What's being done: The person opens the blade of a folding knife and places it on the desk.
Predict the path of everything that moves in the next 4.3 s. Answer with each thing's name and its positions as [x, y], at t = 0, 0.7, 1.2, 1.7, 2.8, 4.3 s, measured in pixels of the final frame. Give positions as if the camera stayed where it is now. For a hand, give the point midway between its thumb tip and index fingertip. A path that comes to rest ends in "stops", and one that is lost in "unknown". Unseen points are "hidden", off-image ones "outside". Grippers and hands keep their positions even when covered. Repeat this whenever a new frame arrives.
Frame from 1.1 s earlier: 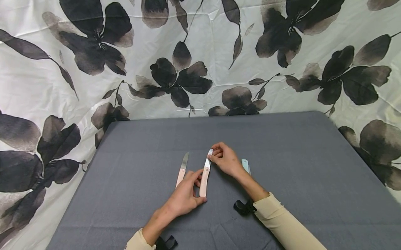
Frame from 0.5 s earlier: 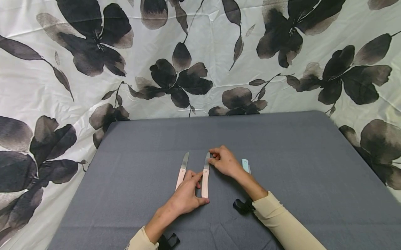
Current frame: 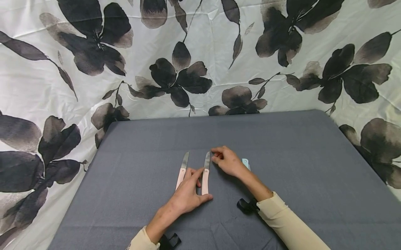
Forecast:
light blue folding knife: [247, 167] [247, 167] [247, 167] [247, 167] [245, 176] [242, 176]
left hand: [213, 182] [223, 180] [231, 182] [236, 183] [245, 182] [247, 179]
right hand: [217, 154] [227, 151] [235, 152] [244, 153] [247, 161] [247, 163]

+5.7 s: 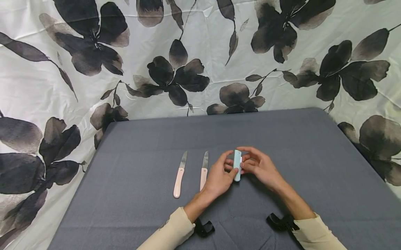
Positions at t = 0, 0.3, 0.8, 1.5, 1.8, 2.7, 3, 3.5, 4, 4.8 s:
light blue folding knife: [237, 165] [237, 166] [238, 161] [238, 161] [236, 161] [237, 157] stops
right hand: [243, 157] [244, 157] [245, 154] [246, 154] [246, 157] [249, 156] [250, 157] [251, 157] [250, 157] [252, 155]

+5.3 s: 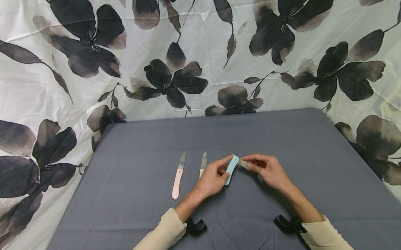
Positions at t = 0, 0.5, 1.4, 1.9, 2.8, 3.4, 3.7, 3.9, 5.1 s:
light blue folding knife: [234, 166] [234, 166] [236, 167] [237, 167] [240, 171] [240, 175] [241, 174] [242, 174] [247, 169]
left hand: [237, 165] [236, 166] [236, 168] [237, 169] [240, 173] [239, 176] [239, 176] [239, 176] [250, 177]
right hand: [249, 162] [250, 163] [251, 163] [252, 163] [254, 167] [254, 169] [254, 168] [254, 168] [257, 149]

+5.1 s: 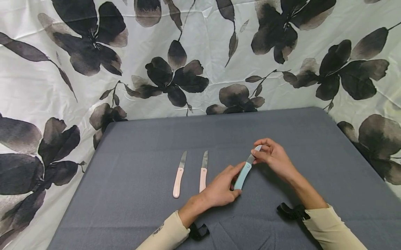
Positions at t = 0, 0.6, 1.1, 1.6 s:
light blue folding knife: [246, 169] [243, 172] [241, 173] [241, 175]
left hand: [248, 177] [247, 184] stops
right hand: [257, 149] [253, 151] [250, 152] [248, 155]

